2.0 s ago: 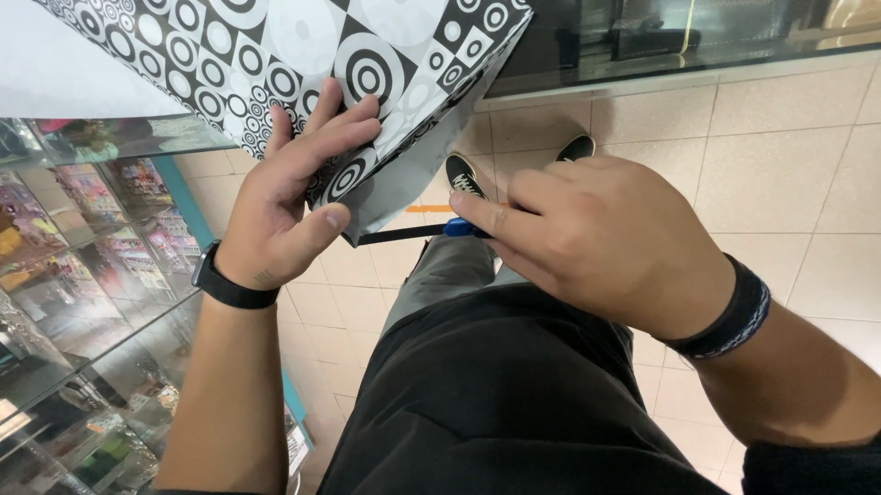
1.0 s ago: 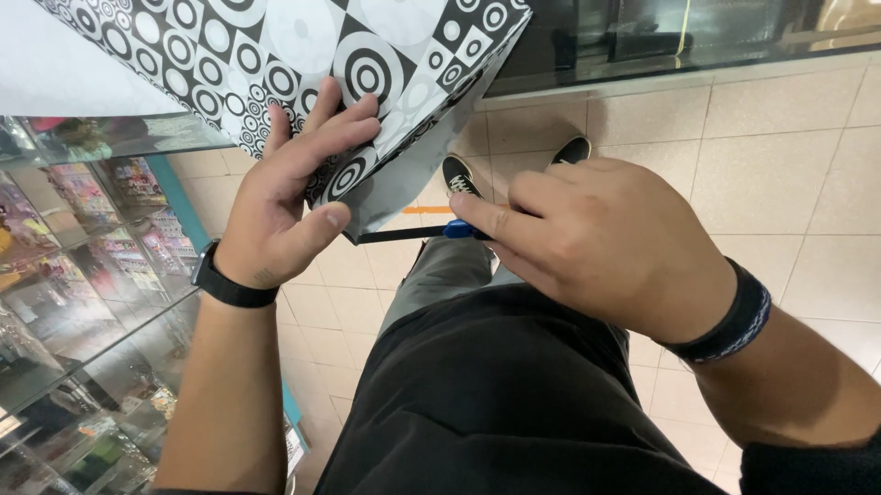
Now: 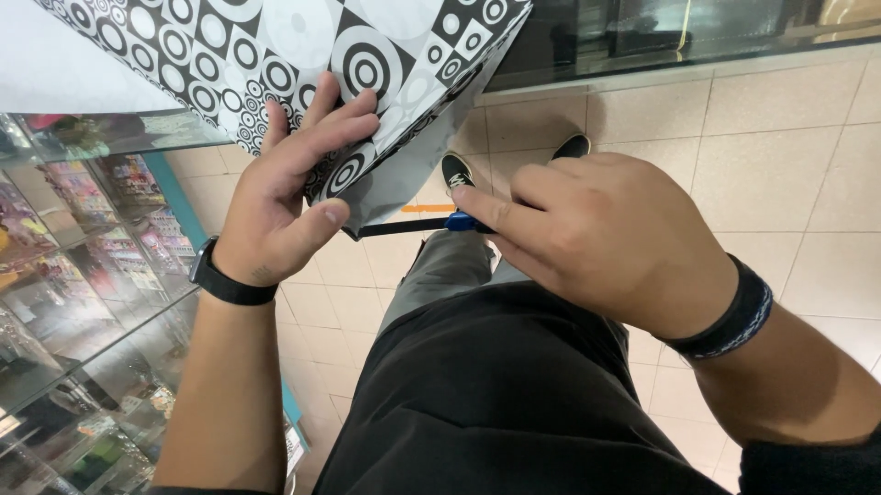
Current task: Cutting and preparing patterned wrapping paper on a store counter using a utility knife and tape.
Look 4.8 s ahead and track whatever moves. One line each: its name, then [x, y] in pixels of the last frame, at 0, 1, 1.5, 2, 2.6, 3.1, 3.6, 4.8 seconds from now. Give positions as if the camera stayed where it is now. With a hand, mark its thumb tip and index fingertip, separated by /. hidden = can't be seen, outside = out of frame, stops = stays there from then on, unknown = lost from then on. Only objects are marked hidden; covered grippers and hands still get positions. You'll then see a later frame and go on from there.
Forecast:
black and white patterned wrapping paper: [306, 58] [308, 57] [308, 58] [310, 58] [180, 97] outside outside outside
blue utility knife with black grip: [469, 221] [471, 217] [471, 215] [472, 213] [423, 299] [204, 488] outside outside
left hand: [346, 206]/[372, 128] [346, 208]/[374, 129] [346, 206]/[372, 129] [345, 207]/[371, 129] [318, 276]/[337, 186] outside/[19, 351] [44, 436]/[9, 479] outside
right hand: [490, 232]/[465, 195] [492, 227]/[469, 192] [494, 228]/[470, 187] [491, 228]/[468, 184] [435, 331]/[424, 268] outside/[200, 459] outside outside

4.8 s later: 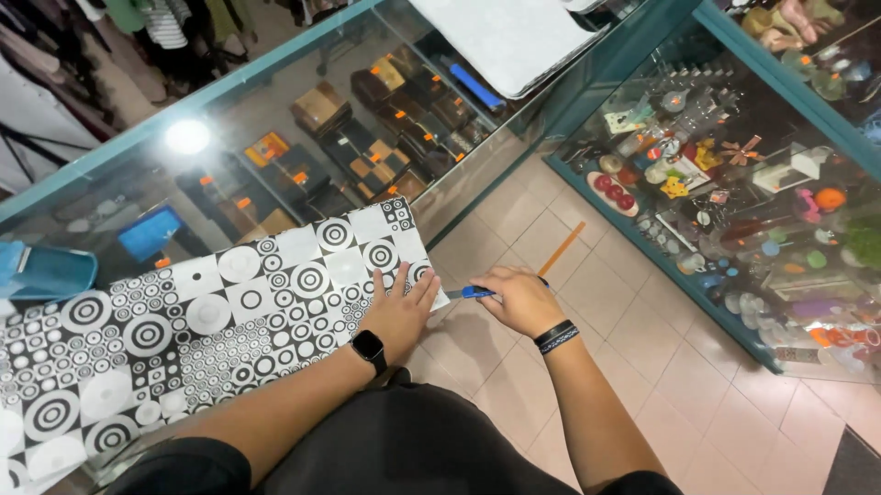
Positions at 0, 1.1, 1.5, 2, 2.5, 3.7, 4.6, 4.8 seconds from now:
black and white patterned wrapping paper: [200, 323] [280, 187] [274, 170] [339, 156] [351, 149] [358, 154] [329, 168] [312, 161]
blue utility knife with black grip: [479, 292] [508, 195] [473, 171] [500, 166] [506, 161] [511, 170] [487, 167] [470, 164]
left hand: [432, 313]/[437, 281] [469, 203]/[471, 181] [450, 195]/[427, 145] [478, 159]/[455, 131] [484, 147]/[456, 121] [478, 148]/[456, 126] [455, 156]/[434, 116] [442, 146]/[422, 106]
right hand: [476, 297]/[468, 285] [508, 201]/[501, 189] [471, 178]/[464, 166] [503, 174]/[495, 166] [505, 167]/[500, 164] [509, 173]/[501, 171] [483, 172]/[485, 164] [468, 168]/[467, 161]

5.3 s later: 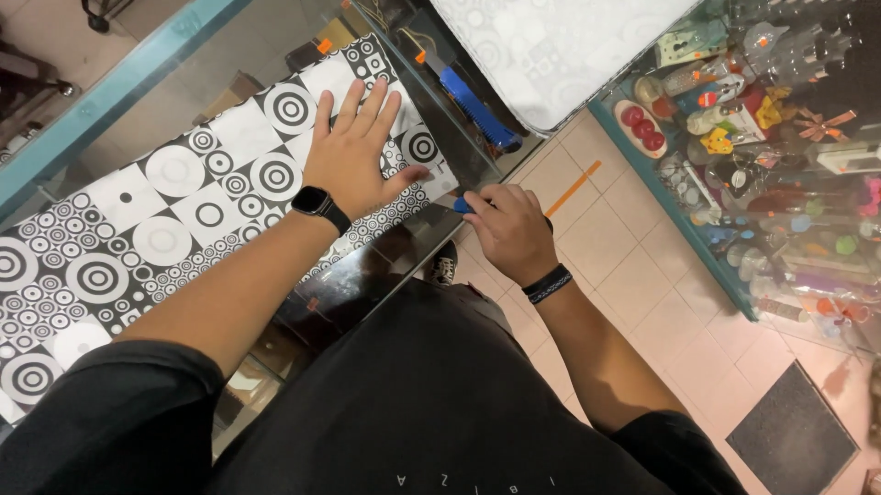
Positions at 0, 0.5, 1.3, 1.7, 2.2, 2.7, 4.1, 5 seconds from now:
black and white patterned wrapping paper: [213, 220] [216, 217] [229, 217] [226, 213] [226, 214] [294, 202] [461, 186] [470, 184]
blue utility knife with black grip: [471, 205] [462, 202] [458, 208] [461, 208] [457, 209] [508, 210] [637, 190] [624, 191]
left hand: [429, 170]/[397, 93] [436, 173]/[400, 93] [443, 184]/[406, 89] [444, 185]/[406, 88] [442, 187]/[408, 92] [454, 176]/[495, 148] [552, 149]/[562, 171] [538, 147]/[553, 167]
right hand: [468, 214]/[465, 195] [459, 213]/[455, 191] [452, 217]/[450, 197] [457, 218]/[456, 198] [454, 220]/[448, 198] [506, 219]/[502, 201] [636, 192]/[636, 183] [625, 182]/[614, 183]

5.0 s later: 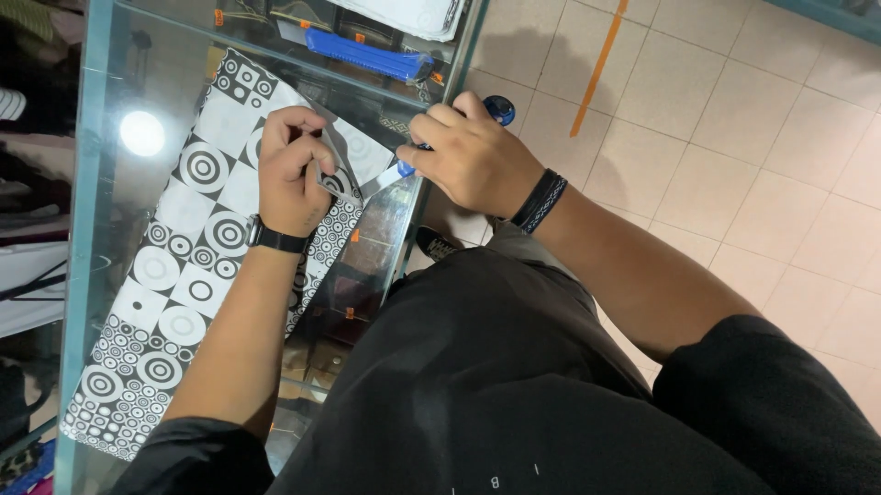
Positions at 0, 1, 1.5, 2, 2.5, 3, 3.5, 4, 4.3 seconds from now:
black and white patterned wrapping paper: [220, 261] [177, 272] [170, 271] [161, 279] [157, 288] [155, 296] [162, 301] [165, 305] [165, 308]
blue utility knife with black grip: [420, 159] [376, 183] [372, 187] [362, 196] [354, 207] [345, 226] [340, 246] [350, 245] [350, 247]
left hand: [304, 161]/[328, 176] [311, 145]/[323, 136] [329, 145]/[324, 135] [320, 150]/[327, 133] [317, 152]/[319, 138] [327, 158]/[318, 147] [325, 164]/[314, 158] [332, 175]/[314, 165] [332, 171]/[310, 167]
right hand: [405, 154]/[410, 154] [360, 192]/[358, 191] [372, 187]/[362, 188] [360, 193]/[353, 196] [345, 216]/[336, 207] [340, 234]/[326, 225] [332, 255]/[322, 243] [346, 249]/[331, 244] [350, 256]/[332, 246]

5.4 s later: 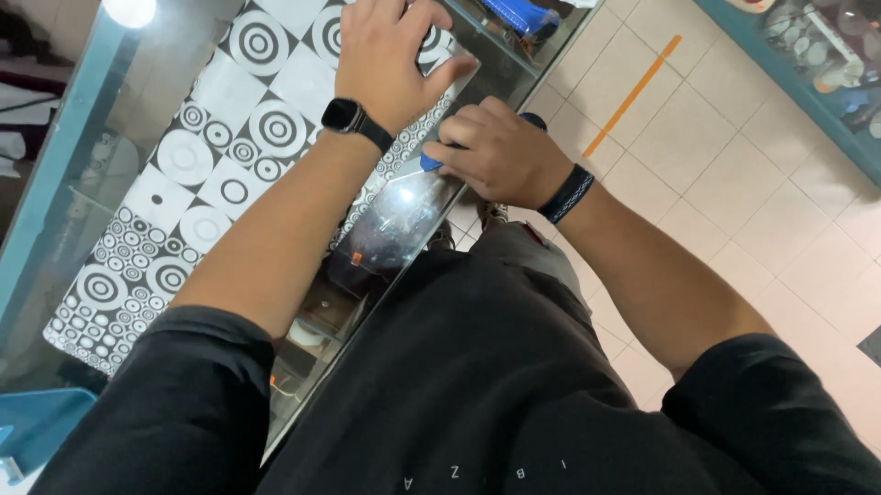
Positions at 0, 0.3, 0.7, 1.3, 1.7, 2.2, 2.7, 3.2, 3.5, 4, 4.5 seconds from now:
black and white patterned wrapping paper: [251, 172] [209, 247] [147, 364] [158, 346] [161, 372] [164, 367] [163, 363] [158, 369] [160, 371] [163, 367] [165, 359]
blue utility knife with black grip: [446, 154] [405, 211] [328, 287] [329, 279] [326, 289] [345, 283] [317, 304] [324, 303] [315, 313] [292, 348] [305, 338]
left hand: [475, 55]/[436, 33] [439, 104]/[395, 83] [335, 170]/[286, 158] [238, 295]/[183, 238] [259, 309]/[187, 241] [260, 299]/[186, 236] [255, 295]/[183, 236] [252, 298]/[180, 241] [253, 297]/[185, 243] [247, 297]/[183, 246] [253, 291]/[195, 245]
right hand: [440, 164]/[429, 150] [396, 217]/[383, 208] [332, 291]/[304, 291] [348, 271]/[308, 290] [344, 283]/[311, 300] [366, 277]/[325, 286] [336, 293]/[303, 315] [341, 282]/[306, 314] [323, 294]/[298, 324] [309, 342]/[288, 353] [326, 325]/[297, 345]

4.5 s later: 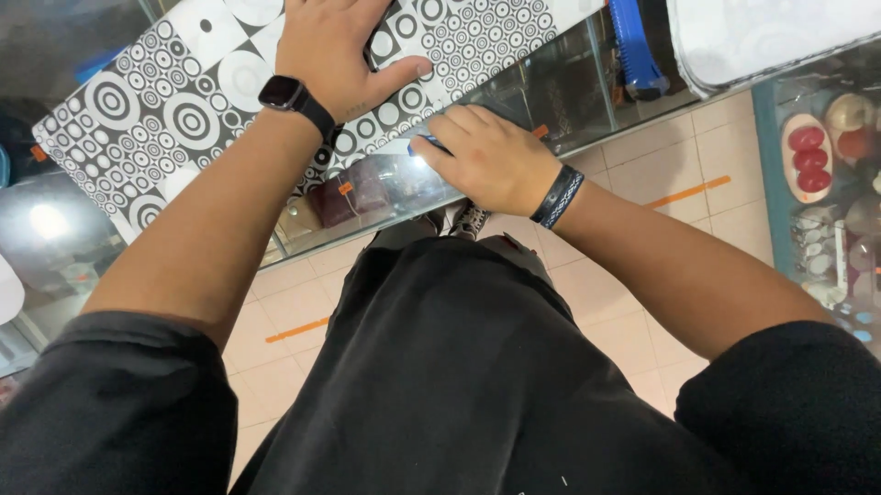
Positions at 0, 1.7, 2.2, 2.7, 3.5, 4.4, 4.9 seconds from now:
black and white patterned wrapping paper: [314, 71] [308, 87] [308, 79] [324, 86] [318, 76] [327, 83] [324, 93]
blue utility knife with black grip: [432, 143] [353, 185] [350, 197] [409, 176] [385, 186] [366, 188] [360, 196]
left hand: [433, 65]/outside [440, 64]/[407, 17] [444, 50]/outside [310, 128]/[312, 90] [281, 145]/[278, 58] [273, 143]/[263, 58] [275, 143]/[266, 58]
right hand: [455, 146]/[424, 143] [353, 200]/[336, 188] [353, 212]/[331, 195] [392, 188]/[378, 171] [397, 191]/[350, 181] [364, 192]/[338, 185] [362, 193]/[329, 190]

